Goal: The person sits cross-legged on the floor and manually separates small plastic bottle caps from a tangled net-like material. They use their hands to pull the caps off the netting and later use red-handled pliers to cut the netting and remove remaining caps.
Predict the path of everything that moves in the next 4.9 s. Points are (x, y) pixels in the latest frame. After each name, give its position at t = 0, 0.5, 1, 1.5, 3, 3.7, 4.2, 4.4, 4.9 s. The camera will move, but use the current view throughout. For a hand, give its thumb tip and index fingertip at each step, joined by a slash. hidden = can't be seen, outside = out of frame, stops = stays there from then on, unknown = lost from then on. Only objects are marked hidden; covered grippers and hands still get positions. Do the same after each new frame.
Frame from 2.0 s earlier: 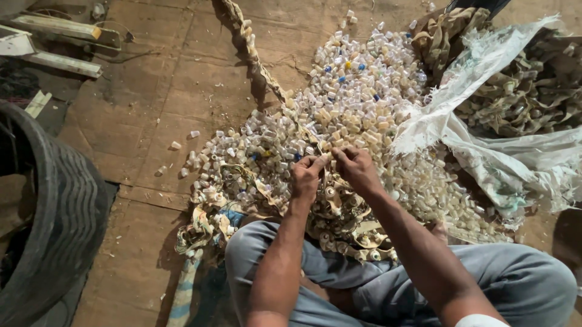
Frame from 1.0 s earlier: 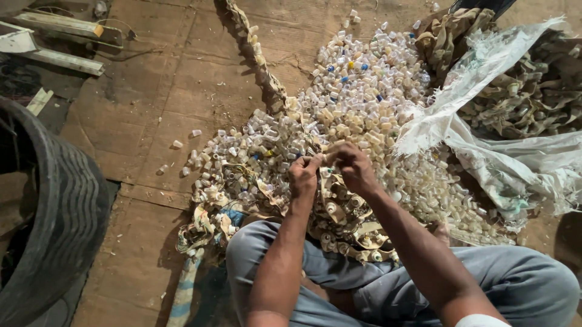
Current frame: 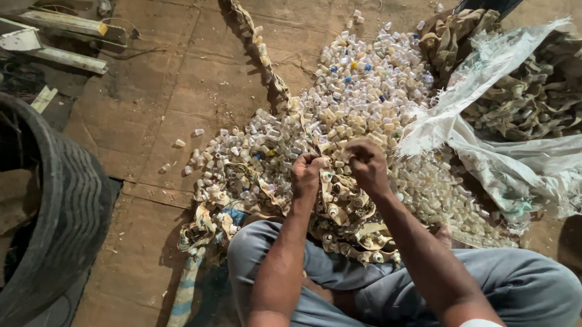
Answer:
right hand: (351, 151)/(345, 148) (333, 155)/(331, 151) (336, 156)/(333, 157) (340, 146)/(337, 150) (338, 148)/(336, 149) (341, 153)/(339, 149) (341, 143)/(338, 146) (342, 157)/(337, 152) (338, 156)/(336, 144)

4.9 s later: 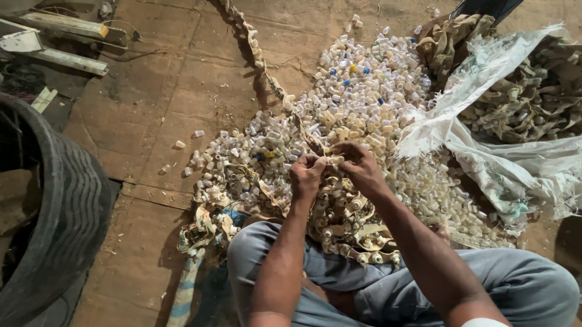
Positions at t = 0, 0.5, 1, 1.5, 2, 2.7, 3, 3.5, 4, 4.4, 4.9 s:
left hand: (323, 159)/(322, 162) (327, 165)/(327, 157) (325, 160)/(326, 160) (322, 171)/(327, 167) (322, 159)/(323, 161) (322, 166)/(324, 153) (321, 154)/(323, 158) (320, 157)/(323, 159) (322, 157)/(324, 162) (320, 156)/(321, 164) (330, 171)/(329, 177)
right hand: (337, 159)/(335, 147) (338, 143)/(336, 156) (335, 155)/(333, 155) (342, 146)/(341, 144) (337, 155)/(339, 148) (341, 145)/(338, 150) (333, 155)/(331, 156) (330, 161)/(329, 158) (334, 159)/(332, 161) (346, 153)/(339, 151) (337, 147)/(334, 147)

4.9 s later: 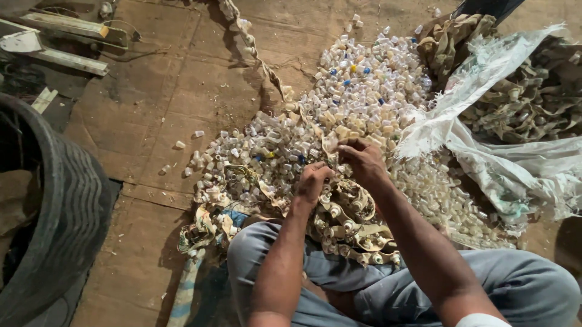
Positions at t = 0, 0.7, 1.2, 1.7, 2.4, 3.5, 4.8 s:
left hand: (331, 170)/(330, 176) (330, 159)/(329, 161) (330, 157)/(332, 159) (328, 158)/(326, 160) (325, 158)/(325, 160) (319, 160)/(323, 156) (324, 165)/(327, 163)
right hand: (338, 146)/(335, 146) (349, 153)/(343, 155) (342, 157)/(342, 160) (361, 159)/(355, 153) (338, 159)/(332, 158) (338, 150)/(337, 158) (334, 146)/(340, 160)

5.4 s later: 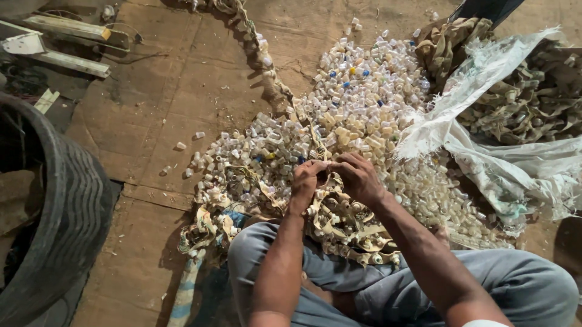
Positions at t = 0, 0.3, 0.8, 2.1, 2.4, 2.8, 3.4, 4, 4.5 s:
left hand: (323, 163)/(327, 167) (325, 162)/(328, 166) (320, 162)/(321, 161) (324, 169)/(325, 175) (324, 169)/(324, 176) (328, 170)/(338, 179) (330, 162)/(331, 169) (329, 161)/(328, 167) (322, 155)/(322, 163)
right hand: (336, 170)/(330, 168) (336, 159)/(333, 159) (345, 153)/(348, 141) (337, 157)/(335, 162) (344, 155)/(339, 153) (342, 146)/(340, 156) (340, 160)/(340, 161) (338, 159)/(334, 160) (327, 178)/(331, 171)

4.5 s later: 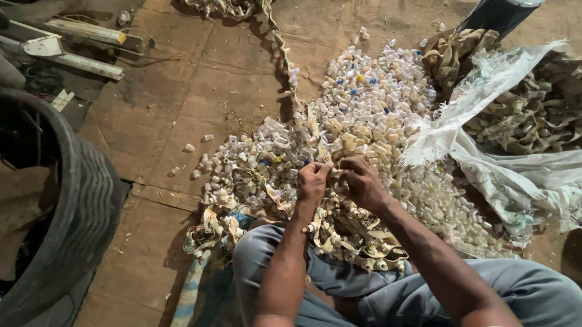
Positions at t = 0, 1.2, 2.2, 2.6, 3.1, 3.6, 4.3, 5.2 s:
left hand: (330, 162)/(330, 170) (334, 179)/(331, 165) (330, 164)/(331, 163) (329, 162)/(332, 164) (330, 165)/(329, 166) (329, 168)/(332, 162) (324, 160)/(325, 159) (327, 163)/(327, 159)
right hand: (335, 184)/(338, 177) (348, 161)/(348, 162) (340, 156)/(341, 168) (332, 173)/(331, 167) (351, 156)/(348, 151) (344, 158)/(340, 165) (340, 165)/(339, 156) (347, 164)/(343, 171)

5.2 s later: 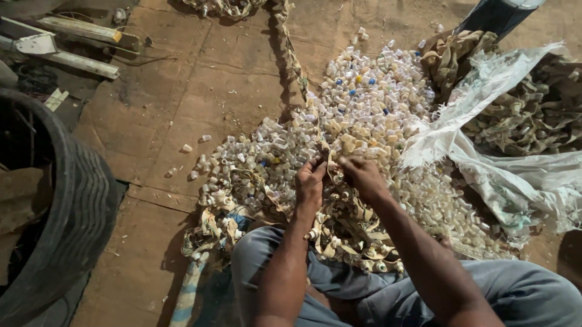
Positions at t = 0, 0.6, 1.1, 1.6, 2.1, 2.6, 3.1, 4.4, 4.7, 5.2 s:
long tangled beige strip with plastic caps: (329, 162) (336, 161) (328, 162) (326, 160) (335, 161) (332, 160) (333, 158) (328, 166) (324, 183) (351, 204)
left hand: (324, 163)/(325, 158) (327, 164)/(328, 160) (329, 164)/(331, 166) (326, 161)/(327, 162) (331, 171)/(335, 164) (333, 161)/(336, 163) (334, 164)/(338, 159) (328, 166)/(334, 159) (320, 163)/(324, 149) (281, 176)/(289, 166)
right hand: (344, 163)/(341, 170) (346, 151)/(345, 161) (341, 168)/(341, 162) (346, 166)/(345, 160) (342, 150)/(341, 164) (341, 175)/(338, 175) (342, 157)/(334, 163) (376, 168)/(375, 154) (349, 246)/(353, 205) (375, 208)/(373, 195)

